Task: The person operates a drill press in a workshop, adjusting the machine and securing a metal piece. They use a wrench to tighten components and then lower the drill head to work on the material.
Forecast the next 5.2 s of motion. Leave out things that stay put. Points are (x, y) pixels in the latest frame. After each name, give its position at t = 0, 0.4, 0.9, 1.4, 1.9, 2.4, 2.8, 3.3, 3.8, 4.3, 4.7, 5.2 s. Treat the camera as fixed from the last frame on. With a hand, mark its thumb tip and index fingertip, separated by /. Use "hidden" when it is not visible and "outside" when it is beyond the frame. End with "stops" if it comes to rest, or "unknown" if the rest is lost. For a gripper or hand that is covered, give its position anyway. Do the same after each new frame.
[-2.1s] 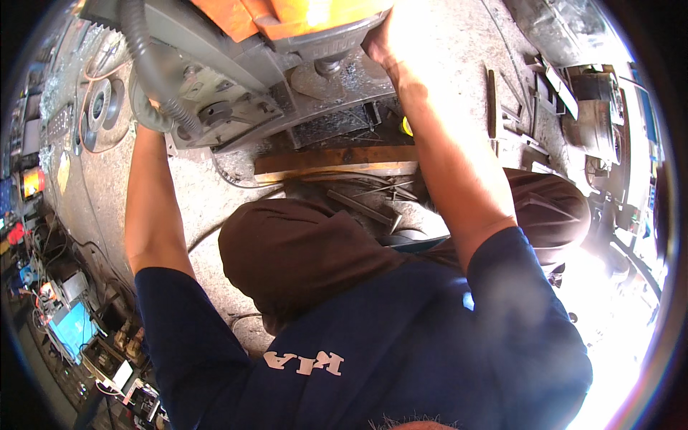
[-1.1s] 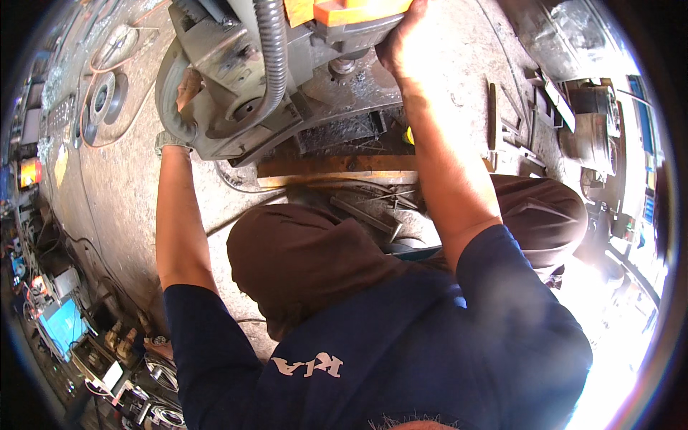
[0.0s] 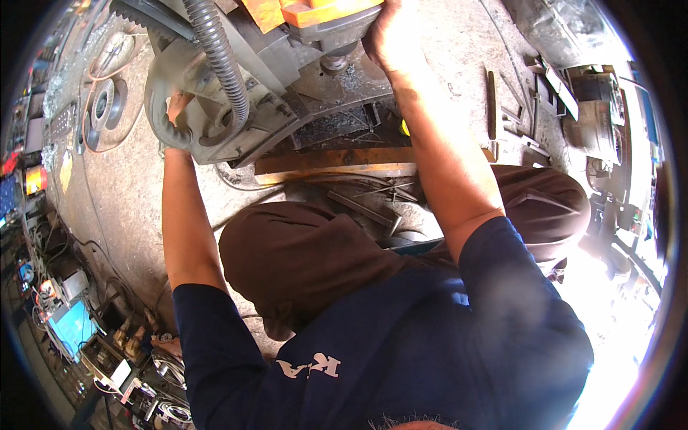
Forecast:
orange and grey drill press: (263, 67) (262, 66) (262, 65) (259, 65) (249, 67) (248, 61) (247, 63) (247, 63) (248, 63) (254, 61) (239, 67) (241, 60)
left hand: (183, 85)/(181, 73) (179, 86)/(176, 75) (178, 85)/(175, 74) (179, 96)/(174, 82) (171, 92)/(171, 84) (168, 78)/(160, 65) (180, 101)/(159, 63) (175, 94)/(165, 75) (166, 84)/(157, 66) (182, 105)/(162, 64) (162, 95)/(152, 75) (159, 79)/(162, 72)

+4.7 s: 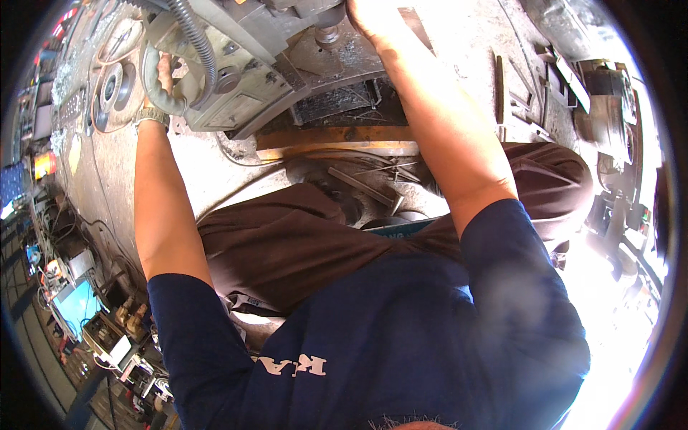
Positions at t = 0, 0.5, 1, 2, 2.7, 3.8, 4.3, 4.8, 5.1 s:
orange and grey drill press: (245, 39) (249, 33) (247, 30) (217, 37) (218, 34) (213, 36) (223, 34) stops
left hand: (174, 66)/(165, 48) (172, 52)/(175, 46) (189, 55)/(183, 35) (169, 62)/(149, 49) (167, 57)/(150, 45) (157, 78)/(150, 79) (178, 63)/(162, 63) (175, 56)/(152, 51) (177, 52)/(148, 47)
right hand: outside outside (420, 61)/(423, 45) (442, 207)/(435, 173) (441, 207)/(430, 168) stops

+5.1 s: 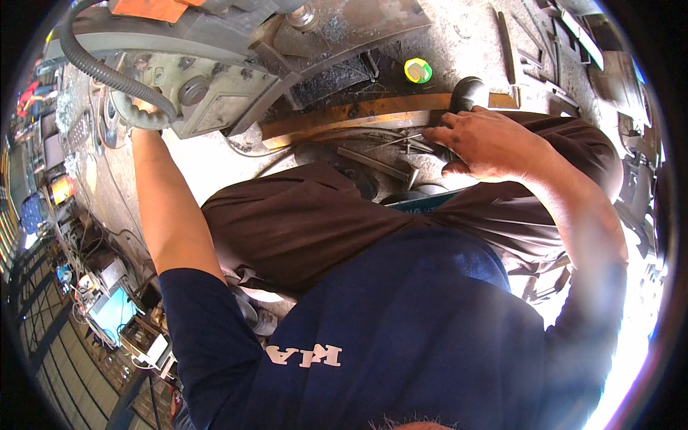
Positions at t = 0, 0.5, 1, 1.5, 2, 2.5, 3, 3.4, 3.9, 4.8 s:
orange and grey drill press: (193, 43) (190, 45) (186, 48) (192, 43) (220, 47) (235, 47) (235, 46) (236, 39) (229, 34) (232, 30)
left hand: (150, 77)/(120, 81) (142, 84)/(122, 80) (133, 86)/(115, 83) (139, 79)/(114, 76) (162, 74)/(154, 57) (160, 71)/(159, 62) (159, 72)/(162, 66) (150, 74)/(153, 67) (151, 79)/(151, 73) (144, 66)/(157, 70)

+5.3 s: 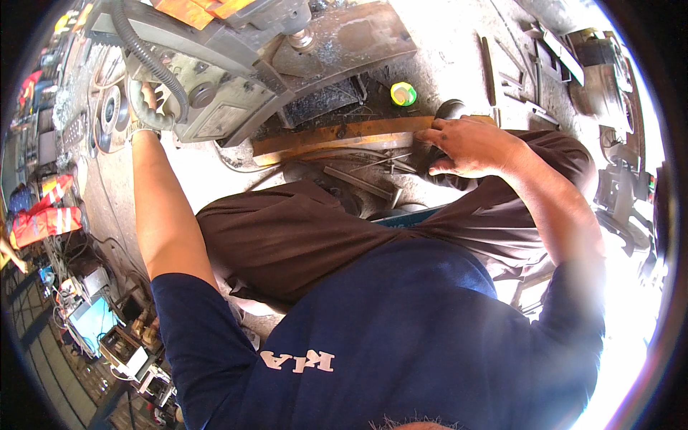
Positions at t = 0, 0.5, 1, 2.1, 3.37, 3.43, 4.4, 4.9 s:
orange and grey drill press: (215, 54) (204, 59) (193, 54) (180, 73) (236, 49) (235, 50) (196, 55) (181, 64)
small flat metal piece: hidden hidden hidden hidden (539, 78) (531, 66) (523, 63) (525, 67)
left hand: (134, 78)/(143, 70) (153, 85)/(150, 82) (151, 102)/(144, 103) (145, 100)/(134, 95) (152, 79)/(156, 75) (152, 80)/(156, 76) (106, 108)/(100, 97) (142, 105)/(134, 101)
right hand: (437, 170)/(425, 135) (431, 177)/(421, 141) (436, 177)/(421, 141) (389, 175)/(387, 173) (528, 77)/(529, 65) (525, 75)/(525, 62) (512, 72)/(510, 49) (519, 79)/(513, 57)

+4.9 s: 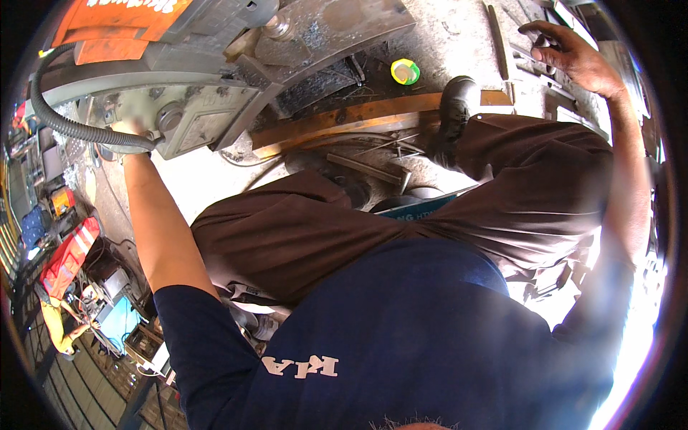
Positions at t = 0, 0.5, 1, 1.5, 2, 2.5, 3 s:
orange and grey drill press: (167, 67) (174, 53) (195, 50) (179, 64) hidden hidden hidden
small flat metal piece: (541, 41) (527, 55) (307, 42) (293, 41) (297, 42) (293, 43) (285, 99)
left hand: (133, 114)/(125, 112) (139, 106)/(133, 103) (145, 114)/(141, 107) (142, 132)/(132, 129) unknown
right hand: (535, 55)/(526, 28) (517, 63)/(513, 41) (335, 59)/(307, 37) (304, 61)/(301, 38) (294, 76)/(307, 43) (280, 64)/(300, 49) (280, 107)/(290, 96)

